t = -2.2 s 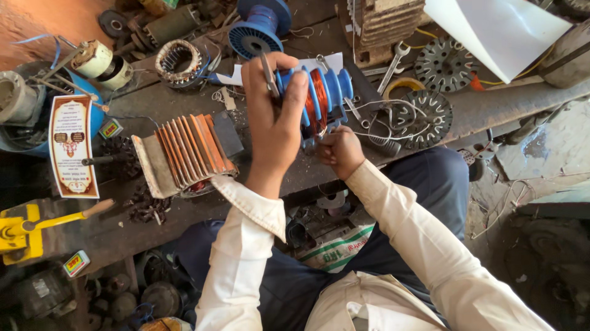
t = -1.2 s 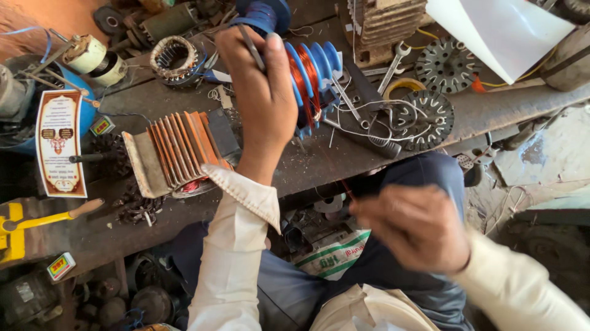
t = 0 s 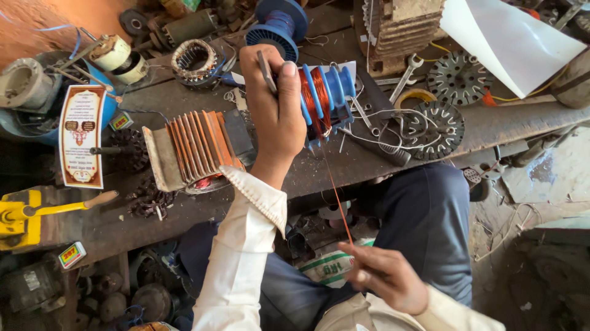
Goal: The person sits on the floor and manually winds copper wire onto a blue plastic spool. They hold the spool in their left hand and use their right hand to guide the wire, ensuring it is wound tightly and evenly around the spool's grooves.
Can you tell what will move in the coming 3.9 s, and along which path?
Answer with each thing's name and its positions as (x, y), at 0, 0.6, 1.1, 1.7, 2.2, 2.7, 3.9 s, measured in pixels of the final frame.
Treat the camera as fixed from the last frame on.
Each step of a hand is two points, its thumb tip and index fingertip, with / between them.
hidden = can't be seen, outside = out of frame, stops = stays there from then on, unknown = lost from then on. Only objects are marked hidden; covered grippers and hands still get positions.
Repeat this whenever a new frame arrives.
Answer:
blue stepped winding spool: (323, 94) (344, 110) (326, 96) (348, 111) (351, 122) (334, 103) (358, 128)
copper wire strand: (338, 202) (336, 81) (327, 179) (336, 74) (340, 141) (344, 204) (336, 147)
left hand: (288, 63)/(284, 70) (321, 83)/(311, 89) (293, 74)/(292, 76) (326, 100)/(320, 92) (320, 100)/(321, 94) (311, 84)/(301, 76) (336, 110)/(330, 77)
right hand: (352, 268)/(341, 243) (335, 69)/(333, 68) (332, 217)/(326, 221) (341, 54)/(338, 47) (342, 131)/(334, 140) (368, 264)/(356, 241) (337, 152)/(340, 157)

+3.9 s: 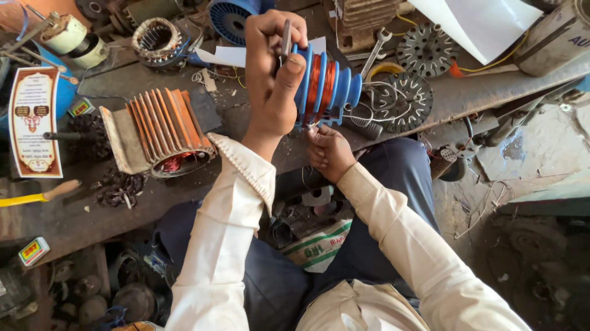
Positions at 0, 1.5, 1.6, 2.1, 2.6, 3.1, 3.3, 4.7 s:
blue stepped winding spool: (324, 85) (320, 71) (321, 71) (306, 58) (325, 75) (316, 73) (314, 63) (319, 58)
copper wire strand: (312, 126) hidden hidden (306, 172) (331, 37) (310, 150) (327, 171) (324, 166)
left hand: (298, 62)/(293, 34) (300, 53)/(289, 35) (299, 55)/(290, 36) (279, 36)/(267, 25) (309, 65)/(293, 40) (297, 62)/(283, 41) (289, 49)/(274, 31) (297, 49)/(281, 32)

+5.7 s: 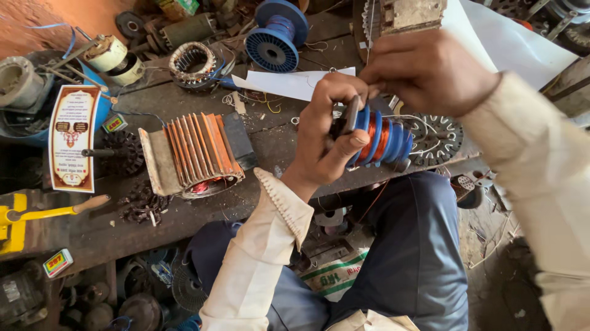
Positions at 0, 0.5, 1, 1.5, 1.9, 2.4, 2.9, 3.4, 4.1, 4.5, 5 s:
blue stepped winding spool: (375, 138) (363, 143) (339, 135) (323, 103) (307, 85) (320, 80) (361, 120) (359, 122) (387, 124) (365, 141) (335, 108)
copper wire strand: (373, 202) (367, 198) (379, 115) (334, 144) (316, 147) (338, 202) (361, 89) (343, 152) hidden hidden (327, 168)
left hand: (360, 137)/(349, 99) (341, 140)/(335, 112) (304, 128)/(309, 103) (277, 89)/(289, 69) (255, 67)/(269, 56) (289, 58)/(287, 61) (343, 96)/(337, 87) (340, 100)/(332, 89) (368, 105)/(358, 91) (351, 117)/(348, 105) (313, 85)/(305, 77)
right hand: (378, 91)/(369, 80) (372, 95)/(383, 89) (427, 124)/(407, 114) (343, 133)/(338, 134) (327, 156)/(323, 148) (358, 277)/(344, 252) (362, 74)/(359, 70) (339, 165)/(338, 162) (400, 95)/(392, 88) (356, 116)/(348, 110) (331, 197)/(333, 203)

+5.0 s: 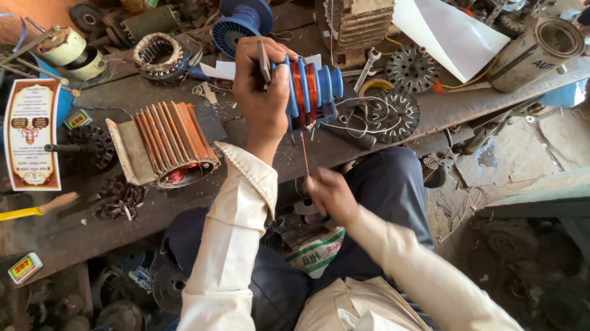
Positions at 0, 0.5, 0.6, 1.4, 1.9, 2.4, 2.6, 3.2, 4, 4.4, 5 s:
blue stepped winding spool: (308, 88) (329, 91) (342, 103) (325, 82) (347, 103) (339, 116) (326, 100) (334, 102) (335, 102) (327, 72) (331, 63)
copper wire strand: (305, 154) (334, 140) (330, 145) (316, 163) (359, 175) (318, 154) (307, 148) (372, 176) (327, 130) (316, 119) (320, 118)
left hand: (286, 67)/(279, 60) (311, 75)/(303, 68) (323, 89)/(316, 76) (306, 63)/(295, 57) (327, 82)/(318, 71) (321, 96)/(318, 84) (304, 83)/(299, 73) (319, 83)/(310, 71) (312, 81)/(310, 74) (301, 47)/(291, 34) (310, 37)/(310, 47)
right hand: (310, 182)/(312, 188) (364, 157)/(353, 152) (351, 67)/(348, 62) (321, 198)/(318, 204) (366, 82)/(353, 75) (325, 102)/(311, 95) (312, 158)/(312, 169) (362, 99)/(349, 93) (328, 128)/(325, 127) (320, 127)/(321, 127) (318, 122)/(319, 125)

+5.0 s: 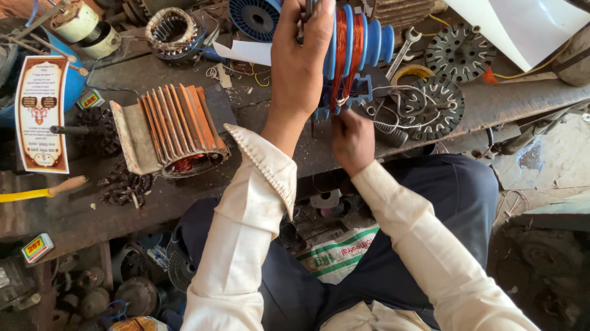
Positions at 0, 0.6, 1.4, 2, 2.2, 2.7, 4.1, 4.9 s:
blue stepped winding spool: (352, 46) (339, 45) (353, 79) (327, 55) (335, 53) (364, 79) (372, 92) (353, 64)
copper wire strand: (337, 109) (344, 175) (335, 161) (331, 156) (344, 190) (355, 48) hidden (358, 179)
left hand: (327, 13)/(326, 26) (310, 18)/(310, 20) (337, 62)/(333, 38) (298, 31)/(304, 22) (307, 34)/(306, 24) (348, 63)/(335, 43) (352, 74)/(346, 50) (327, 44)/(322, 34)
right hand: (334, 113)/(336, 116) (359, 231)/(352, 210) (341, 86)/(336, 80) (342, 198)/(333, 209) (353, 253)/(341, 236) (360, 24)/(357, 16) (356, 53)/(350, 55) (371, 244)/(355, 216)

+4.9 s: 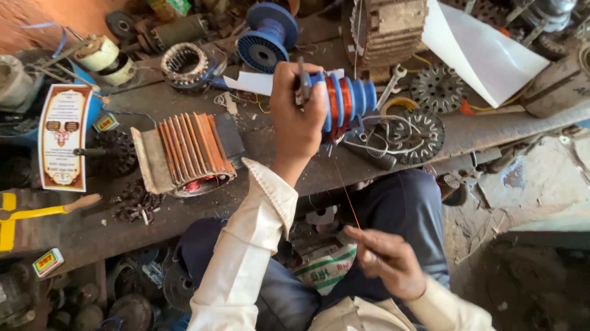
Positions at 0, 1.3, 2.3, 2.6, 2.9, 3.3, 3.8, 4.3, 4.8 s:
blue stepped winding spool: (341, 100) (339, 95) (347, 114) (342, 103) (354, 116) (366, 130) (346, 104) (368, 124) (354, 112)
copper wire strand: (348, 195) (332, 201) (327, 158) (343, 203) (370, 201) (350, 200) (334, 200) (353, 90) (326, 173)
left hand: (320, 85)/(315, 76) (318, 73)/(313, 66) (331, 96)/(325, 83) (320, 85)/(315, 77) (342, 102)/(331, 84) (350, 112)/(344, 93) (326, 85)/(317, 75) (352, 112)/(340, 93) (336, 98)/(327, 83)
right hand: (360, 253)/(346, 228) (339, 264)/(327, 254) (328, 170)/(326, 181) (354, 274)/(338, 248) (391, 125)/(372, 120) (330, 124)/(320, 108) (339, 265)/(327, 242) (362, 73)/(359, 70) (330, 203)/(324, 206)

